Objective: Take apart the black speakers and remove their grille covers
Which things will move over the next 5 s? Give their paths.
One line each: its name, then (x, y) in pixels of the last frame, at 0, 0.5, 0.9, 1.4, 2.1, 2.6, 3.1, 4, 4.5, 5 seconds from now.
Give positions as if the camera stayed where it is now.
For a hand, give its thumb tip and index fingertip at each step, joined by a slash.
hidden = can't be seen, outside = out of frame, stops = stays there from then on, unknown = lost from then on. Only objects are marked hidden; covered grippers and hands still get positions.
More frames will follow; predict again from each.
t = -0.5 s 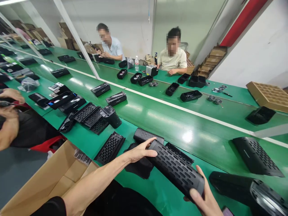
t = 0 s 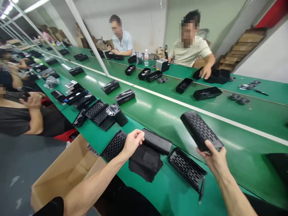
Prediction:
black speaker: (201, 132) (231, 147) stops
black mesh fabric sheet: (145, 162) (145, 162) (145, 162) (146, 163) (147, 167) (147, 168) (154, 181) (175, 189) (181, 182) (191, 170)
left hand: (145, 133)/(144, 136) (136, 159)/(139, 158) (137, 159)/(140, 158) (150, 169)/(151, 167) (149, 164)/(149, 167) (145, 157)/(146, 162) (122, 189)/(113, 189) (169, 177)/(167, 170) (171, 168)/(171, 162) (180, 159)/(179, 158)

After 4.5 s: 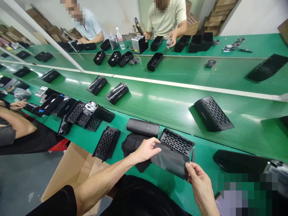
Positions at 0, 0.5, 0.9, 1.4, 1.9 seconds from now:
black perforated grille cover: (177, 143) (177, 143) (178, 145) (178, 145) (177, 157)
black mesh fabric sheet: (170, 160) (179, 147) (178, 146) (178, 146) (176, 158)
left hand: (161, 150)/(160, 145) (169, 139)/(168, 139) (166, 141)/(165, 140) (160, 143)/(161, 142) (159, 144)/(157, 140)

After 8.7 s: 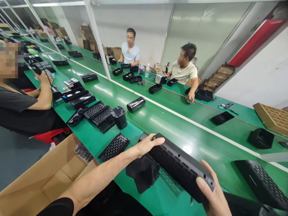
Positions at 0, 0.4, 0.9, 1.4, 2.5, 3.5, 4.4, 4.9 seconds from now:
black speaker: (179, 165) (178, 167) (190, 140) (216, 156) stops
black perforated grille cover: (178, 168) (180, 166) (192, 139) (219, 156) stops
black perforated grille cover: (171, 182) (171, 182) (171, 182) (171, 182) (171, 182) (171, 182) (180, 173) (181, 173)
black mesh fabric sheet: (143, 173) (143, 173) (143, 173) (143, 173) (172, 186) (175, 193) (173, 178) (174, 177)
left hand: (162, 140)/(160, 137) (167, 142)/(164, 143) (153, 163)/(151, 165) (155, 174)/(152, 175) (173, 168)/(166, 169) (167, 172)/(176, 174) (173, 168)/(169, 167) (170, 170)/(171, 172)
right hand: (199, 174)/(201, 162) (197, 174)/(192, 169) (196, 144)/(196, 146) (198, 156)/(200, 155) (190, 190)/(191, 202) (200, 205)/(200, 199) (188, 182)/(188, 188) (191, 181)/(191, 186)

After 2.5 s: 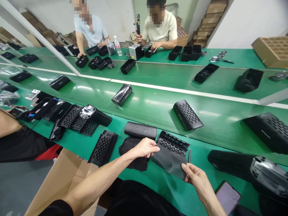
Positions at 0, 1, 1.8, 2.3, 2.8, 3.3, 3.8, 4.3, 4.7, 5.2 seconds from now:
black perforated grille cover: (173, 144) (173, 144) (174, 148) (174, 148) (172, 160) (160, 166) (154, 169) (155, 172) (160, 166) (158, 169)
black mesh fabric sheet: (170, 161) (173, 165) (173, 151) (173, 150) (173, 159) (164, 162) (161, 164) (163, 167) (165, 163) (164, 165)
left hand: (160, 150)/(154, 152) (154, 156)/(162, 156) (165, 147)/(161, 147) (161, 150)/(163, 151) (153, 143)/(153, 146) (140, 158)/(141, 155) (132, 168)/(136, 154) (131, 169)/(135, 155) (141, 195)/(142, 175) (142, 182)/(142, 179)
right hand: (181, 164)/(185, 173) (192, 175)/(191, 170) (183, 152)/(186, 157) (185, 152)/(187, 155) unknown

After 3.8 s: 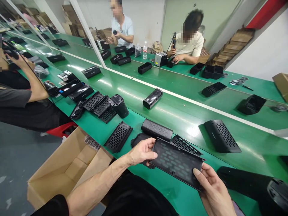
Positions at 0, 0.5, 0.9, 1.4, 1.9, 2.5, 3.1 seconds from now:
black perforated grille cover: (176, 163) (179, 164) (181, 162) (182, 163) (183, 162) (175, 159) (174, 159)
black mesh fabric sheet: (176, 163) (179, 164) (181, 162) (182, 163) (182, 163) (175, 159) (173, 160)
left hand: (159, 156)/(160, 147) (160, 155)/(161, 146) (170, 178)/(170, 163) (170, 169)/(168, 167) (167, 167)/(168, 164) (158, 139)/(156, 142) (158, 142)/(156, 143)
right hand: (194, 169)/(196, 163) (197, 171)/(199, 163) (198, 170)/(201, 163) (198, 171)/(200, 164) (197, 170)/(200, 163) (192, 167)/(191, 161) (192, 161)/(191, 161)

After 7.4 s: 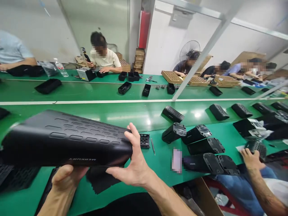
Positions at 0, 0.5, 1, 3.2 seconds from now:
black speaker: (70, 139) (83, 147) (107, 141) (140, 174)
right hand: (107, 169)/(125, 131) (117, 181)/(129, 139) (114, 176)/(135, 120) (151, 160)/(150, 160)

